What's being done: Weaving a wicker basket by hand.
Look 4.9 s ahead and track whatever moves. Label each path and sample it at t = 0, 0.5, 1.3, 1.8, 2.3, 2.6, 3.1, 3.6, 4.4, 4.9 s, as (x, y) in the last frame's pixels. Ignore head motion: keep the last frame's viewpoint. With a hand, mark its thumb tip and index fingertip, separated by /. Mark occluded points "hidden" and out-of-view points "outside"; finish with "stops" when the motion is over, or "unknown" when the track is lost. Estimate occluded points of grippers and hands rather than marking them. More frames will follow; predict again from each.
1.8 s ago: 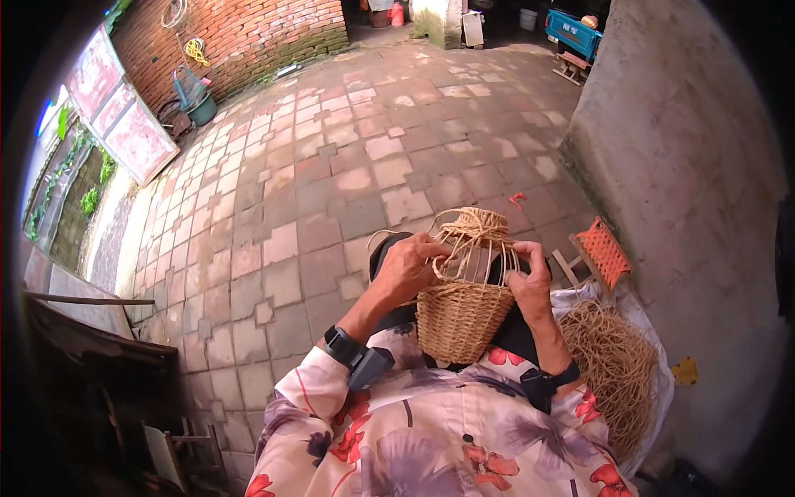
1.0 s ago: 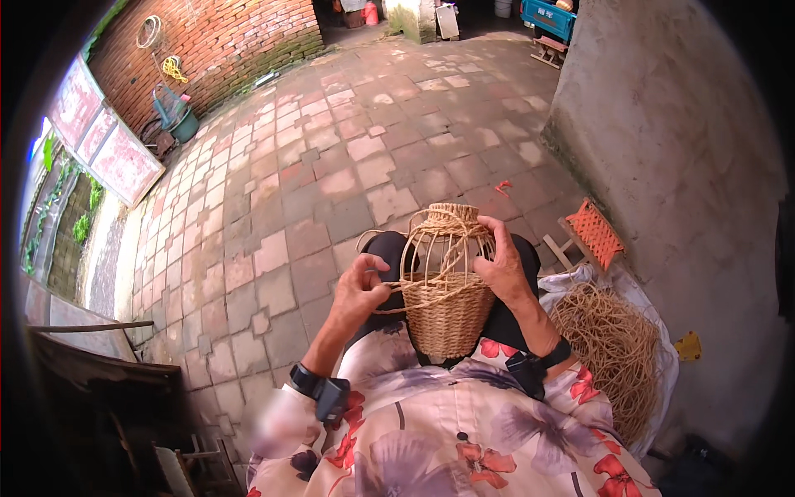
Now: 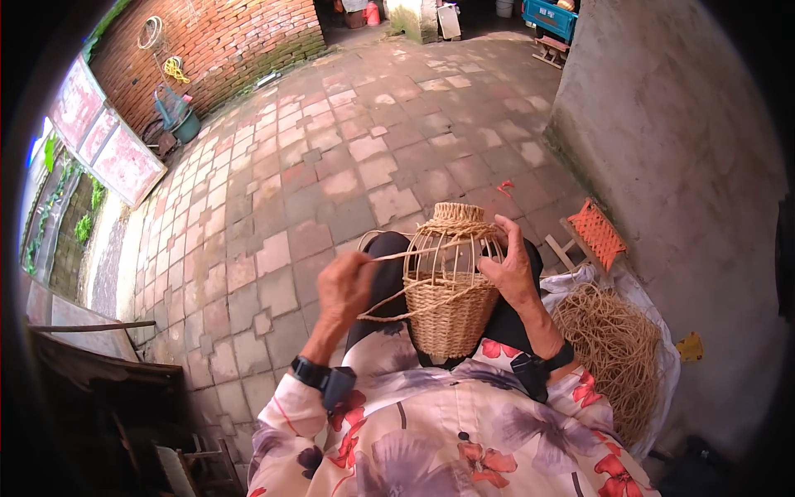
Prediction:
twisted straw weaving strand: (388, 257) (401, 254) (414, 277) (436, 287) (397, 288) (370, 280) (373, 258) (381, 241) (388, 231) (407, 250)
left hand: (364, 266)/(362, 268) (403, 265)/(401, 254) (392, 288)/(391, 279) (399, 285)/(393, 292) (389, 279)/(384, 279) (387, 274)/(397, 275) (426, 268)/(431, 258) (398, 270)/(401, 250) (413, 261)/(421, 255) (408, 272)/(409, 255)
right hand: (481, 259)/(496, 220) (475, 259)/(489, 223) (522, 214)/(522, 205) (495, 281)/(482, 273) (468, 256)/(475, 223) (478, 256)/(476, 221) (486, 260)/(483, 225) (494, 260)/(491, 226) (496, 260)/(496, 227) (476, 263)/(484, 223)

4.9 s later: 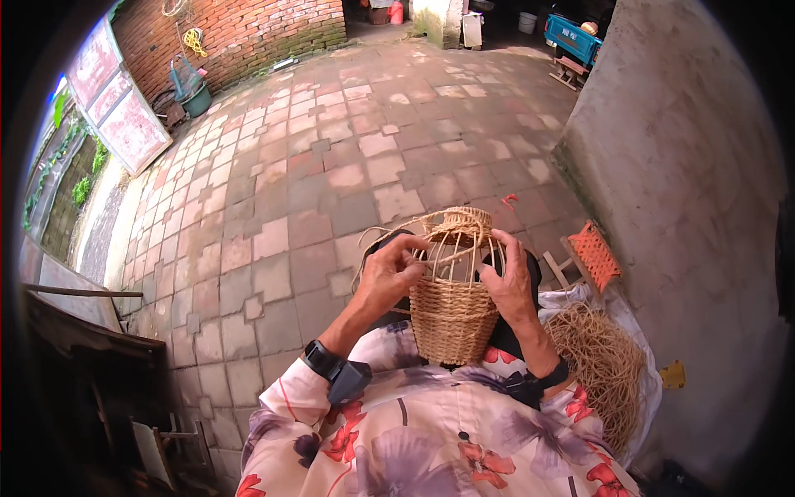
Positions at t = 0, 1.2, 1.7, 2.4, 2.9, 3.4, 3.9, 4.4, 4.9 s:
twisted straw weaving strand: (420, 248) (403, 248) (403, 243) (401, 265) (391, 252) (419, 243) (420, 246) (362, 277) (374, 278)
left hand: (418, 271)/(421, 253) (407, 252)/(410, 259) (426, 260)/(416, 264) (385, 274)/(398, 261) (376, 260)/(382, 262) (414, 248)/(419, 252) (422, 260)/(415, 247) (297, 283)/(300, 284) (357, 273)/(366, 288)
right hand: (485, 270)/(497, 232) (498, 273)/(502, 237) (499, 275)/(504, 239) (501, 273)/(502, 242) (470, 261)/(473, 225) (497, 272)/(497, 243) (502, 270)/(505, 244) (498, 272)/(502, 247) (471, 255)/(482, 229)

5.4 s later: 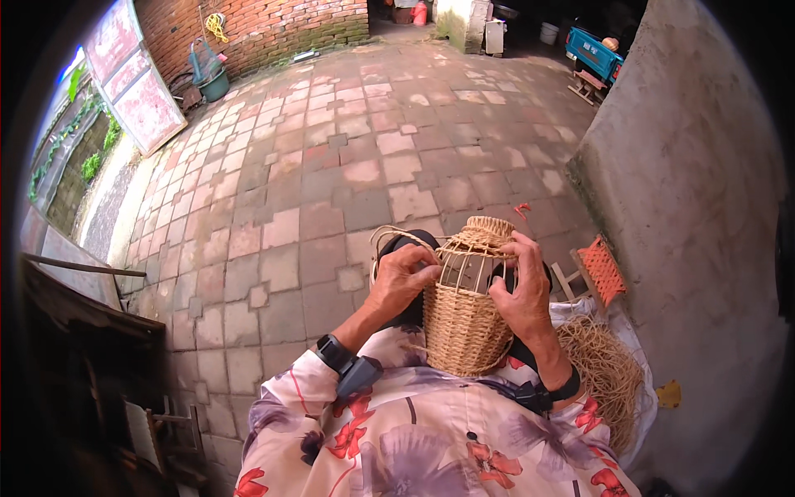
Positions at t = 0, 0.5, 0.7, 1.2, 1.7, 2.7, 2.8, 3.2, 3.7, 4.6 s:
twisted straw weaving strand: (400, 234) (425, 212) (408, 258) (396, 256) (457, 256) (364, 286) (360, 287) (391, 282) (399, 256) (414, 216)
left hand: (438, 267)/(434, 265) (429, 272)/(431, 252) (389, 265)/(399, 257) (373, 265)/(378, 266) (442, 265)/(444, 253) (301, 273)/(316, 279) (303, 278)/(319, 287) (341, 269)/(338, 279) (423, 275)/(431, 280) (447, 260)/(445, 255)
right hand: (500, 277)/(509, 247) (508, 279)/(516, 252) (507, 281)/(515, 254) (505, 274)/(515, 244) (511, 279)/(521, 250) (515, 275)/(520, 252) (517, 274)/(518, 254) (495, 262)/(495, 243) (512, 273)/(512, 260) (512, 274)/(515, 268)

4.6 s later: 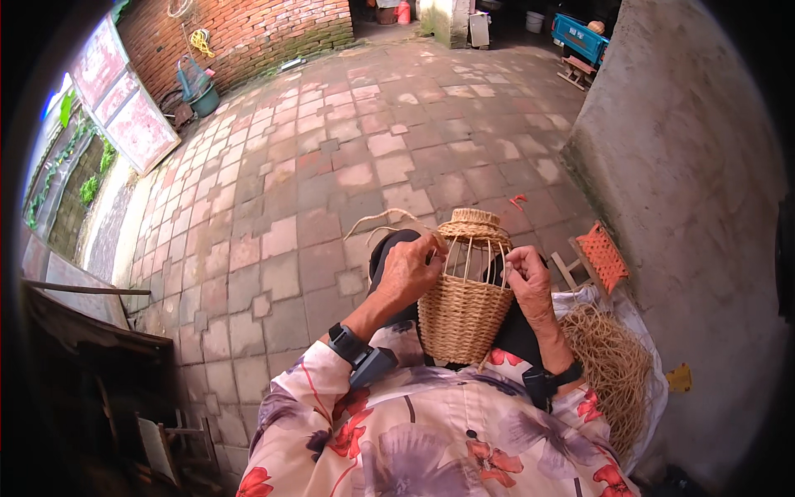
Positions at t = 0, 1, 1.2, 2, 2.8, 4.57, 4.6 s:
woven wicker basket: (463, 294) (458, 294) (462, 293) (484, 267) (467, 289) stops
twisted straw weaving strand: (404, 215) (369, 293) (372, 298) (430, 259) (441, 238) (463, 237) (463, 238)
left hand: (439, 257)/(436, 252) (326, 289)/(328, 282) (334, 301)/(338, 295) (431, 262)/(433, 282) (443, 261)/(440, 253) (441, 264)/(449, 248) (439, 266)/(447, 249)
right hand: (505, 266)/(508, 260) (484, 270)/(479, 259) (446, 262)/(445, 244) (525, 262)/(523, 262) (511, 274)/(509, 273) (514, 265)/(516, 257) (510, 270)/(509, 261)

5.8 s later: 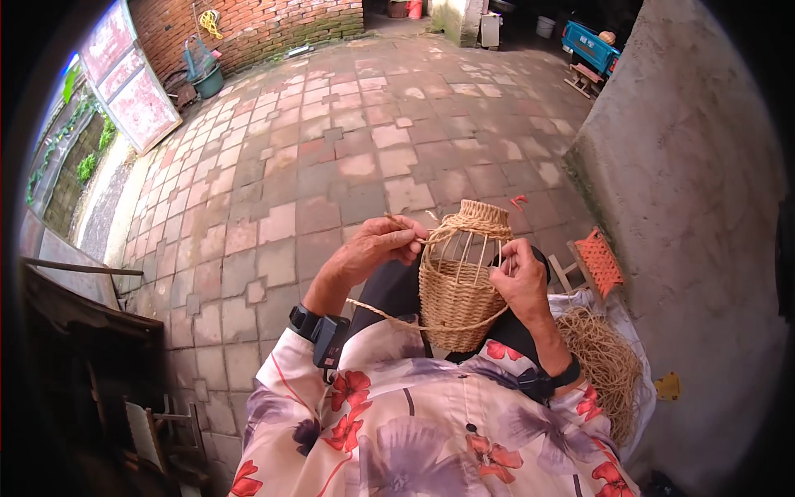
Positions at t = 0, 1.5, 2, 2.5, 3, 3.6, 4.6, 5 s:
twisted straw weaving strand: (421, 239) (464, 244) (418, 243) (434, 217) (449, 254) (428, 252) (414, 235) (438, 236)
left hand: (410, 231)/(421, 238) (451, 257)/(450, 236) (398, 251)/(407, 246) (426, 240)/(428, 241) (442, 255)/(442, 247) (416, 251)/(425, 248) (426, 248)/(432, 259) (447, 253)/(450, 261)
right hand: (494, 269)/(506, 254) (510, 268)/(514, 264) (508, 265)/(511, 264) (513, 266)/(515, 265) (512, 272)/(520, 271) (522, 266)/(520, 262) (527, 253)/(528, 243) (474, 266)/(493, 226)

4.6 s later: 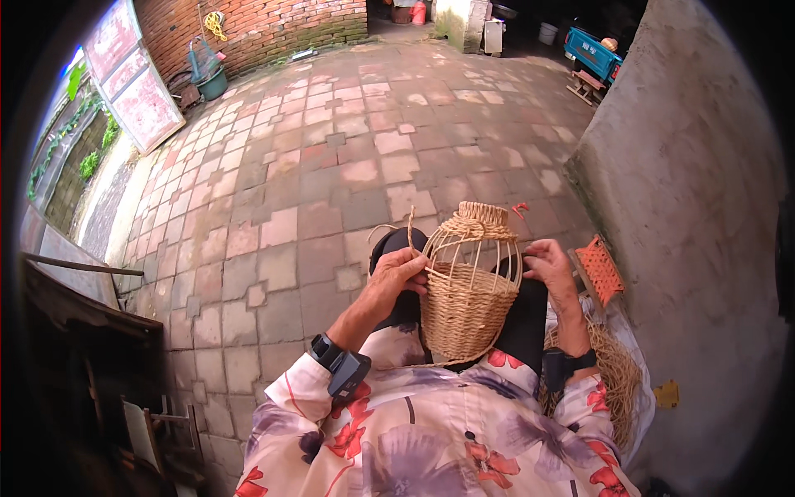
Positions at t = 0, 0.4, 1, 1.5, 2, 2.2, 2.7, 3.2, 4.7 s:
twisted straw weaving strand: (412, 242) (437, 244) (465, 242) (438, 262) (451, 251) (450, 252) (463, 239) (469, 242) (458, 251)
left hand: (425, 256)/(430, 267) (446, 261)/(449, 268) (461, 258)/(468, 244) (431, 269)/(429, 265) (435, 260)/(439, 263) (432, 267)/(435, 268) (443, 262)/(447, 245) (445, 266)/(448, 243) (438, 253)/(437, 244)
right hand: (525, 261)/(527, 250) (473, 274)/(491, 234) (472, 270)/(488, 228) (474, 270)/(492, 226) (478, 267)/(490, 229) (482, 268)/(492, 231) (485, 271)/(496, 237) (498, 271)/(510, 241) (483, 257)/(486, 243)

